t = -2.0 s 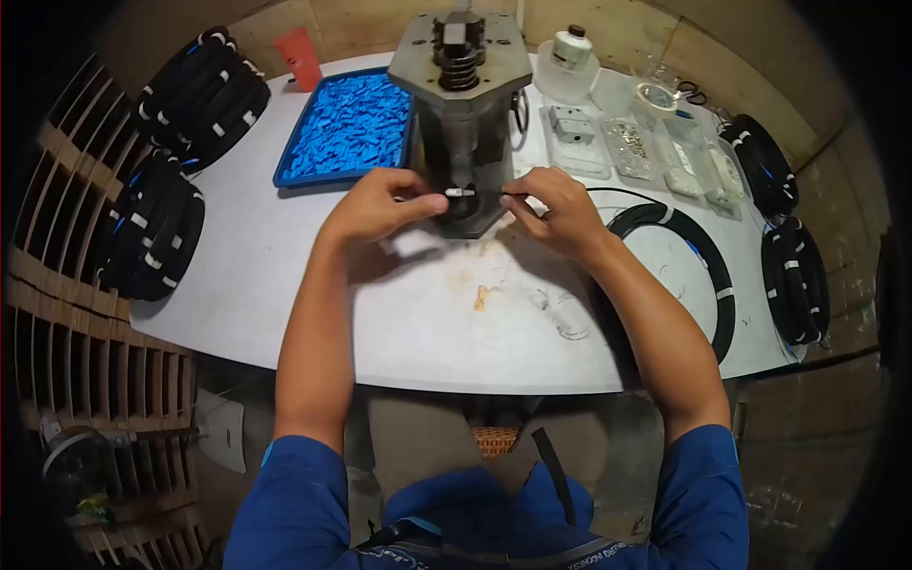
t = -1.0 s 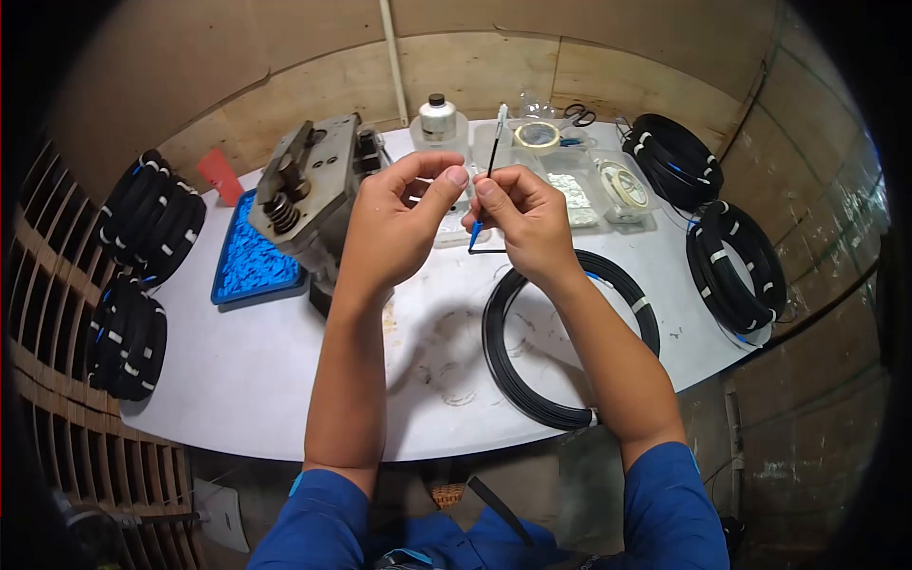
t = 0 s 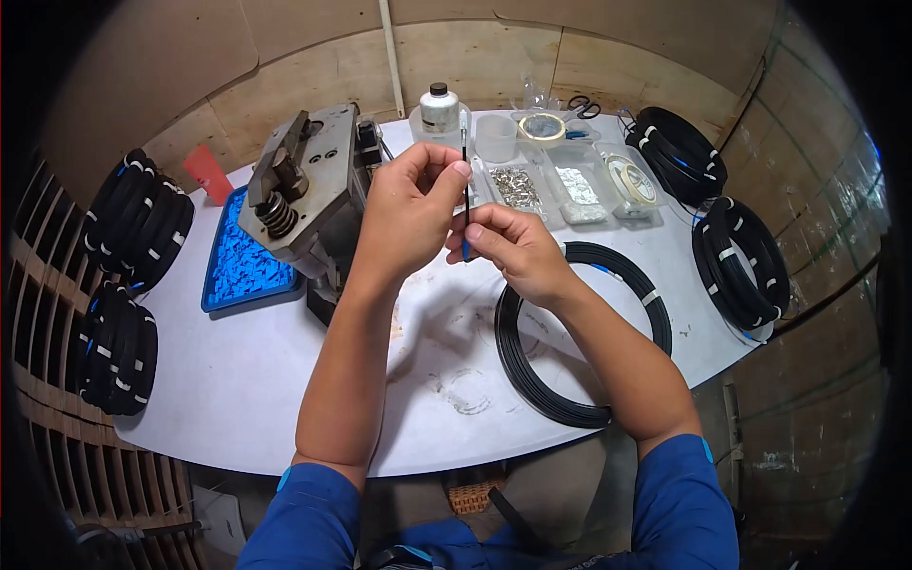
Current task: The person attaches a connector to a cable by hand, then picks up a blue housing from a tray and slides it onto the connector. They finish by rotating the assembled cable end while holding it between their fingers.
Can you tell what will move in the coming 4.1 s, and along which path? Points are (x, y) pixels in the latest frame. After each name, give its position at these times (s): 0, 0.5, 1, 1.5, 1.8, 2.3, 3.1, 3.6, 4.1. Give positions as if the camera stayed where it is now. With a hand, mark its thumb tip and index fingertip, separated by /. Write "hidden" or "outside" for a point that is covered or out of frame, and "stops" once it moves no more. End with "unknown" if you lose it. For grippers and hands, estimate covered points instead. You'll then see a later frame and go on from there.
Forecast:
left hand: (466, 166)/(465, 171) (467, 183)/(464, 184) (467, 193)/(462, 191) (473, 196)/(467, 192) (465, 200)/(462, 195) (474, 206)/(470, 197) (467, 206)/(462, 200) (465, 206)/(459, 201) (477, 208)/(471, 199)
right hand: (470, 225)/(452, 232) (469, 229)/(457, 238) (470, 235)/(462, 241) (469, 234)/(466, 234) (468, 237)/(467, 240) (470, 237)/(471, 241) (467, 237)/(469, 241) stops

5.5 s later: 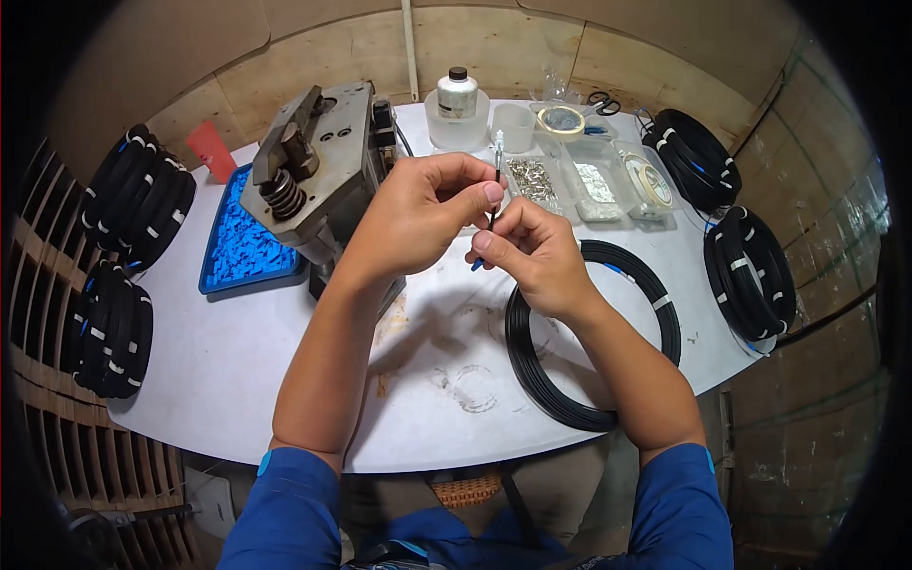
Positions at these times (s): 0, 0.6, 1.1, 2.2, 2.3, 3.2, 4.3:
black cable with white connector and blue boot: (496, 202) (497, 181) (497, 212) (510, 200) (513, 200) (501, 207) (507, 189)
left hand: (500, 192)/(501, 192) (500, 190)/(497, 194) (497, 188)/(495, 194) (515, 181)/(509, 190) (519, 185)/(512, 195) (502, 190)/(500, 194) (503, 199)/(509, 200)
right hand: (479, 241)/(494, 244) (476, 240)/(493, 246) (486, 236)/(500, 242) (492, 231)/(505, 238) (495, 232)/(509, 240) (486, 239)/(499, 241) (492, 234)/(507, 240)

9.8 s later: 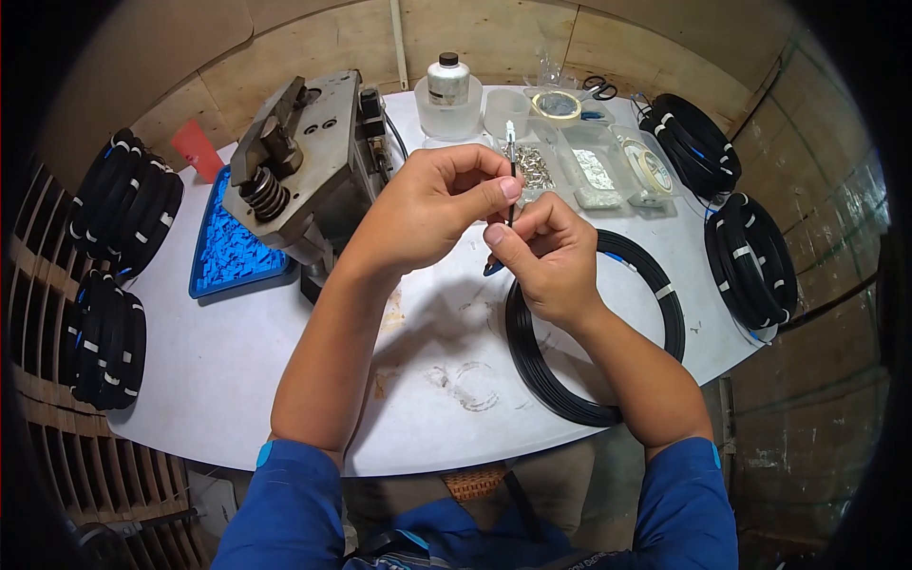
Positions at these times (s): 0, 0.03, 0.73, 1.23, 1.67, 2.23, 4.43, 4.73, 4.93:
black cable with white connector and blue boot: (512, 207) (511, 207) (502, 178) (509, 194) (508, 175) (503, 196) stops
right hand: (492, 234)/(513, 242) (491, 234)/(512, 241) (496, 228)/(488, 237) (502, 214)/(515, 222) (507, 226)/(493, 229) (492, 223)/(488, 241) stops

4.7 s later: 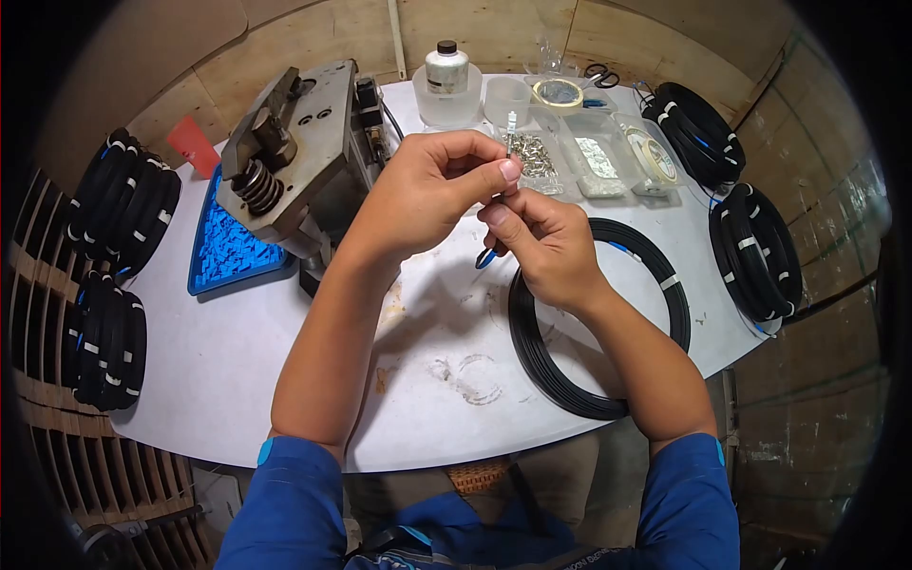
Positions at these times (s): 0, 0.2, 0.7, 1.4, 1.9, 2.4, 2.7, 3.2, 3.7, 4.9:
black cable with white connector and blue boot: (506, 188) (507, 188) (508, 188) (517, 170) (518, 168) (507, 193) (511, 189) stops
left hand: (514, 170)/(516, 177) (515, 170)/(516, 176) (515, 169)/(515, 177) (519, 185)/(523, 181) (518, 178)/(516, 171) (513, 170)/(519, 163) (514, 164)/(520, 157) (511, 159)/(521, 161) (509, 162)/(517, 167) (513, 168)/(516, 179)
right hand: (490, 214)/(485, 226) (490, 214)/(485, 227) (489, 214)/(486, 228) (490, 213)/(491, 227) (492, 208)/(475, 219) (505, 209)/(487, 221) (511, 203)/(497, 213) (504, 208)/(498, 215) (494, 213)/(500, 224) (492, 217)/(496, 233)

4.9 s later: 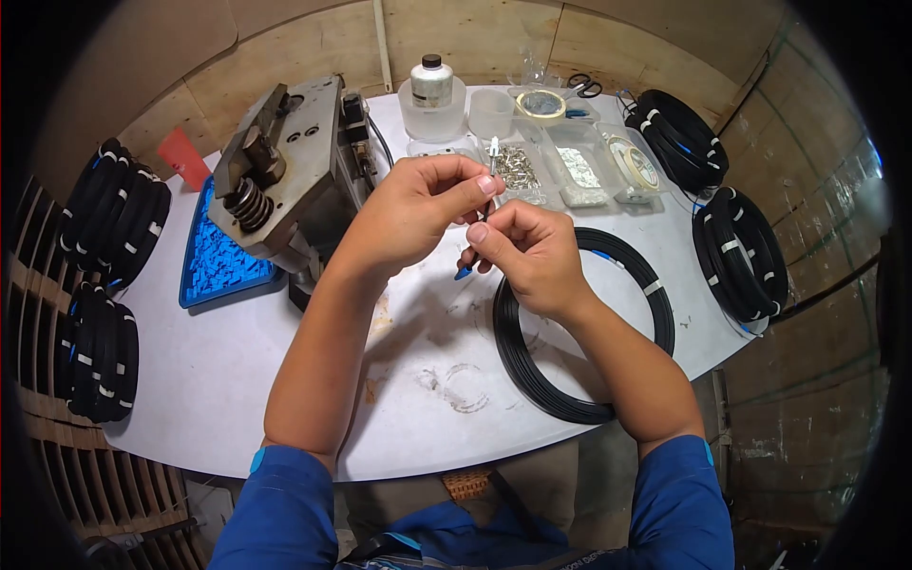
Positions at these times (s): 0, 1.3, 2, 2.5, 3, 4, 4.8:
black cable with white connector and blue boot: (492, 201) (489, 203) (492, 181) (491, 181) (492, 179) (494, 180) (492, 201)

